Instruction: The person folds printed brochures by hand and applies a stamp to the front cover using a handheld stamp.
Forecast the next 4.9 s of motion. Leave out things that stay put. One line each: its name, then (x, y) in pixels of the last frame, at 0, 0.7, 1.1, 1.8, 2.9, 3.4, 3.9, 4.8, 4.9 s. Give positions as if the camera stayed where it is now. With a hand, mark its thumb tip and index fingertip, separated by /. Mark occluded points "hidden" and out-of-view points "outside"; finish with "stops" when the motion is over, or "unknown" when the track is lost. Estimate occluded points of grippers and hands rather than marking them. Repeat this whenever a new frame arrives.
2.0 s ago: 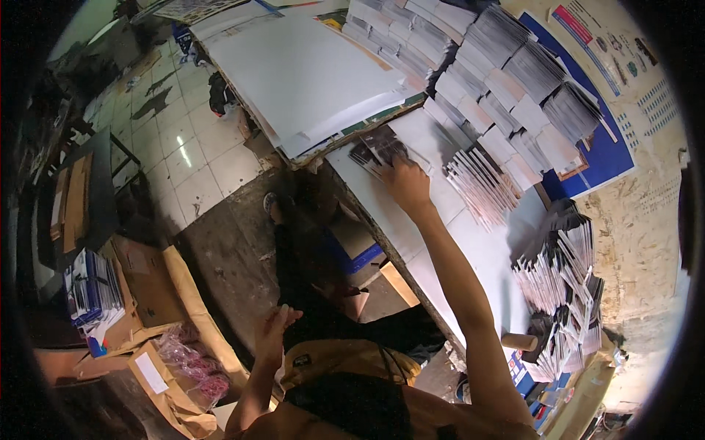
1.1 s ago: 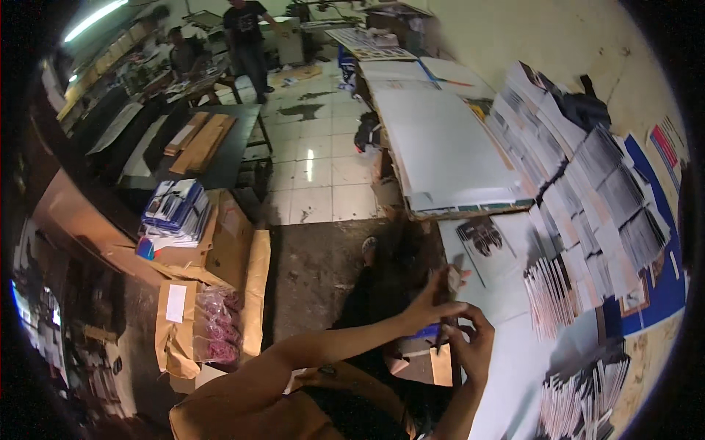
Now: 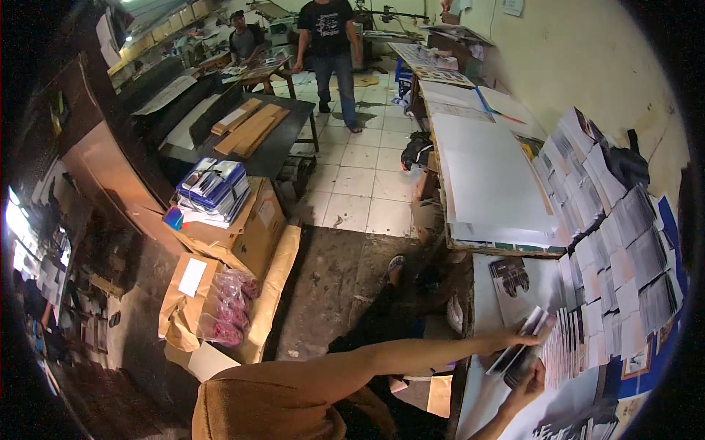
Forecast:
folded printed brochures: (520, 345) (495, 417) (507, 424) (500, 402) (494, 398) (494, 397) (494, 398) (489, 402) (489, 403)
brown cylindrical stamp: outside outside outside outside outside outside outside (524, 392) (512, 399)
left hand: (540, 347)/(544, 326) (469, 439)/(503, 424) (486, 436)/(508, 421) (481, 421)/(513, 403) (488, 395)/(511, 380) (485, 397)/(506, 382) stops
right hand: (531, 369)/(532, 363) (510, 438)/(516, 432) outside/(518, 437) (499, 418)/(514, 411) (483, 404)/(508, 398) (483, 405)/(506, 398) (482, 406)/(507, 400) (521, 402)/(535, 389) (509, 413)/(522, 400)

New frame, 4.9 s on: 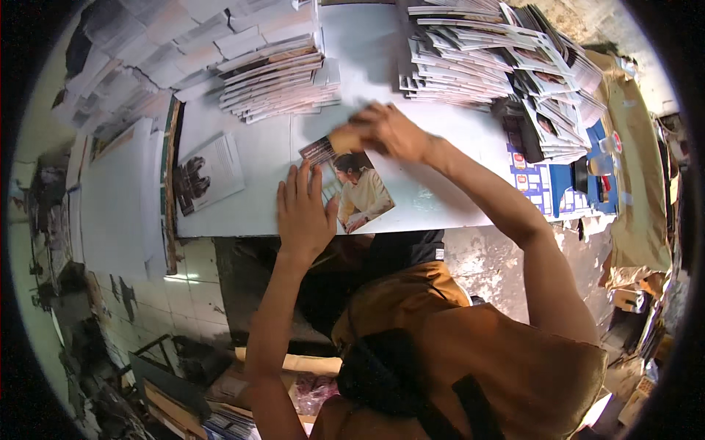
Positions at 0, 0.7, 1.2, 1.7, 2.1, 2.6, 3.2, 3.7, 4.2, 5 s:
folded printed brochures: (348, 181) (359, 132) (544, 52) hidden hidden hidden hidden hidden hidden hidden
folded printed brochures: (208, 174) (208, 174) (208, 174) (208, 174) (208, 174) (208, 174) (188, 152) (202, 148) (432, 167) (428, 160)
brown cylindrical stamp: (348, 139) (407, 111) (387, 119) (424, 109) (441, 106) (475, 176) (516, 231) (551, 345) (595, 227) (574, 179)
left hand: (332, 196)/(316, 165) (322, 112)/(343, 95) (541, 98)/(551, 82) (307, 247)/(310, 247) (295, 311)/(286, 304) (227, 214)/(209, 206) (205, 157)/(184, 136) (185, 150)/(178, 154) (412, 151)/(420, 129) (382, 146)/(397, 131)
right hand: (366, 142)/(348, 129) (396, 121)/(406, 92) (377, 133)/(380, 106) (407, 113)/(420, 93) (420, 110)/(430, 99) (457, 175)/(468, 164) (496, 230)/(500, 216) (546, 330)/(545, 331) (576, 215)/(592, 210) (556, 185)/(573, 189)

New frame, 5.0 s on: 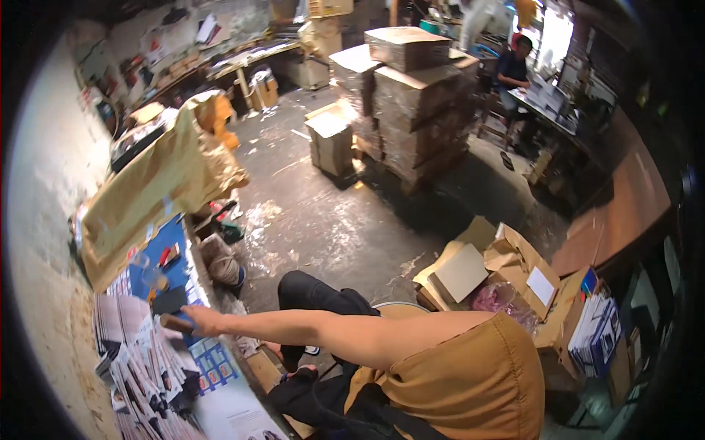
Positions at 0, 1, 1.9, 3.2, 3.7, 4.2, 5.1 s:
folded printed brochures: (256, 429) (261, 354) (250, 389) outside (242, 412) (235, 418) (239, 425)
left hand: outside (275, 380)/(252, 369) (261, 385)/(235, 389) outside/(201, 439) (253, 421)/(228, 415) (247, 418)/(222, 423) (265, 434)/(242, 437)
right hand: (194, 331)/(185, 310) (284, 375)/(253, 335) (285, 384)/(274, 383) (209, 407)/(212, 416) (226, 390)/(220, 392) (222, 400)/(222, 402) (244, 423)/(217, 415)

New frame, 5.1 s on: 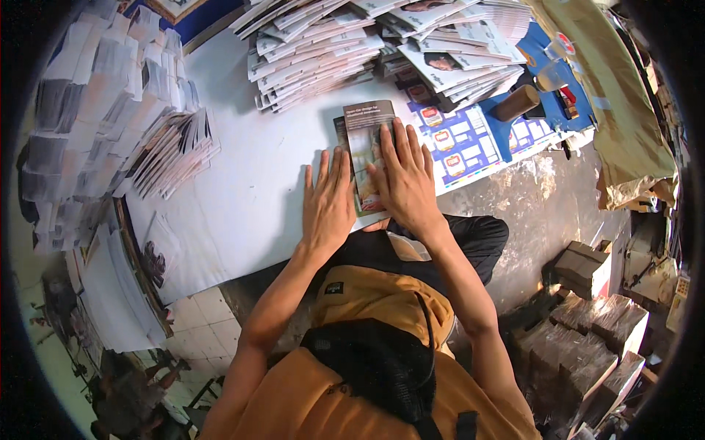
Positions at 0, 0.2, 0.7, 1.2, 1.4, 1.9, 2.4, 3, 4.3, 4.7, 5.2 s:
folded printed brochures: (369, 156) (364, 158) (362, 160) (362, 160) (362, 160) (367, 163) (369, 164) (363, 161) outside outside hidden
brown cylindrical stamp: (515, 103) (515, 103) (515, 103) (515, 103) (515, 103) (515, 103) (448, 143) (394, 185) (440, 205) (505, 188) (523, 121)
left hand: (347, 184)/(343, 150) (344, 183)/(340, 149) (349, 186)/(341, 154) (350, 187)/(345, 155) (351, 187)/(347, 155) (347, 191)/(350, 154) (348, 190)/(354, 154) (344, 188)/(350, 153) outside (337, 187)/(342, 158) (185, 231)/(152, 231)
right hand: (373, 165)/(387, 125) (367, 167)/(378, 129) (365, 172)/(374, 137) unknown

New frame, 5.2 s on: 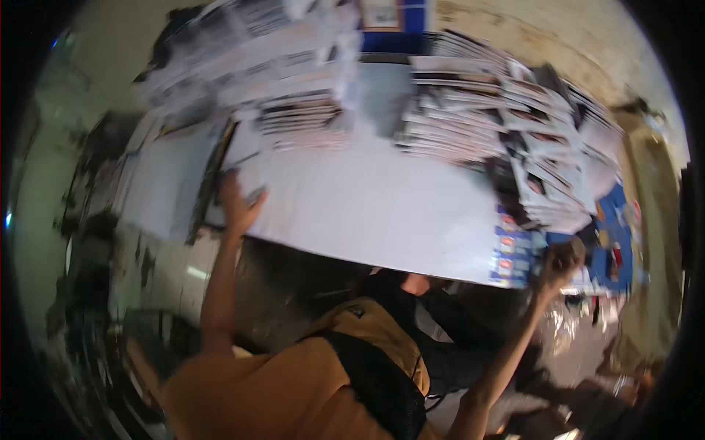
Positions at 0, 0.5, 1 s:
left hand: (263, 190)/(237, 169) (260, 184)/(253, 175) (275, 178)/(267, 160)
right hand: (552, 246)/(573, 241) (544, 256)/(580, 266) (494, 243)/(545, 235)

